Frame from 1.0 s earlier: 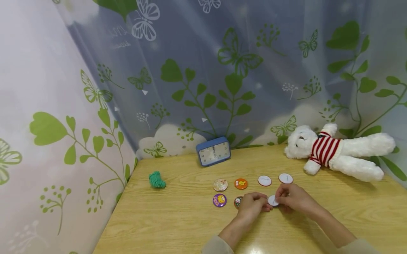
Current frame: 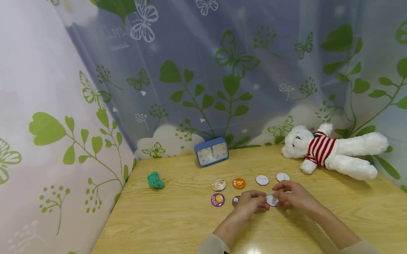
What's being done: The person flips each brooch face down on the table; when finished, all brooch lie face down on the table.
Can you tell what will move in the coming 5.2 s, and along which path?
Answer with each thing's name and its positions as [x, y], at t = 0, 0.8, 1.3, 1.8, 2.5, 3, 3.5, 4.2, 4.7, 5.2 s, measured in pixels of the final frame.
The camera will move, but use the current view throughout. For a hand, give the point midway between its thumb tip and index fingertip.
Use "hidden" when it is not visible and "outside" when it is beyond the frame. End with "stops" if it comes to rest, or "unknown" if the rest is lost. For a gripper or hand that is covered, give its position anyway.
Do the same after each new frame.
black, red and white patterned brooch: [237, 201] [237, 201] [237, 201] [240, 202] [242, 200] [244, 199] [243, 197] [243, 193] [242, 194] [244, 197]
left hand: [263, 193] [238, 186] [229, 194] [232, 198] [237, 195] stops
right hand: [270, 188] [255, 186] [246, 190] stops

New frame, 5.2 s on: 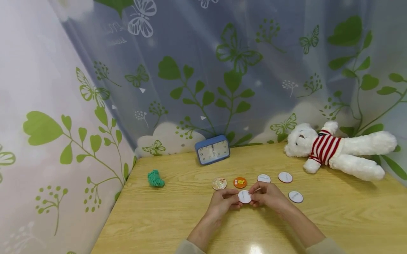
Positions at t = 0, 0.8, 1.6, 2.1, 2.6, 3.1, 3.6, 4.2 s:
left hand: [238, 192] [238, 193] [237, 193] [238, 193] [233, 184] [230, 176] [233, 178] [234, 178]
right hand: [247, 192] [247, 193] [247, 191] [250, 190] [250, 179] [249, 173] [246, 174] [245, 175]

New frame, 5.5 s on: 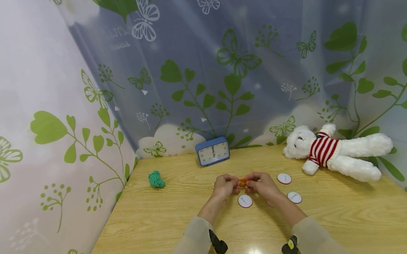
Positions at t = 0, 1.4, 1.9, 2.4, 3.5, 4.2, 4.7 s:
left hand: [236, 177] [237, 177] [238, 179] [238, 179] [239, 179] [229, 173] [211, 173]
right hand: [244, 179] [246, 177] [247, 179] [247, 180] [247, 177] [243, 171] [236, 174]

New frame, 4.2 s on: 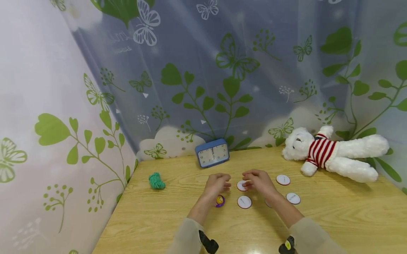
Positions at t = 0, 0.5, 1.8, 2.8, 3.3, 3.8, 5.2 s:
left hand: [229, 174] [211, 175] [210, 181] [210, 180] [210, 178] [212, 180] [212, 182]
right hand: [242, 172] [235, 175] [224, 181] [221, 180] [220, 179] [221, 180] [223, 182]

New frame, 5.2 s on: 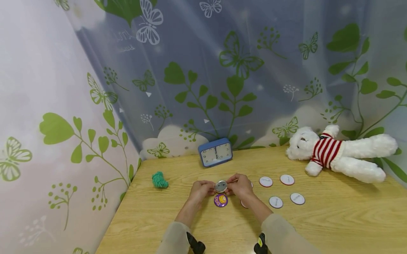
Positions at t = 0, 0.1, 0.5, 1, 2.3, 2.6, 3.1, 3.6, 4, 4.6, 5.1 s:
left hand: [215, 182] [214, 182] [215, 182] [215, 181] [212, 195] [214, 195] stops
right hand: [226, 182] [226, 181] [228, 180] [228, 180] [228, 191] [225, 193] [224, 194] stops

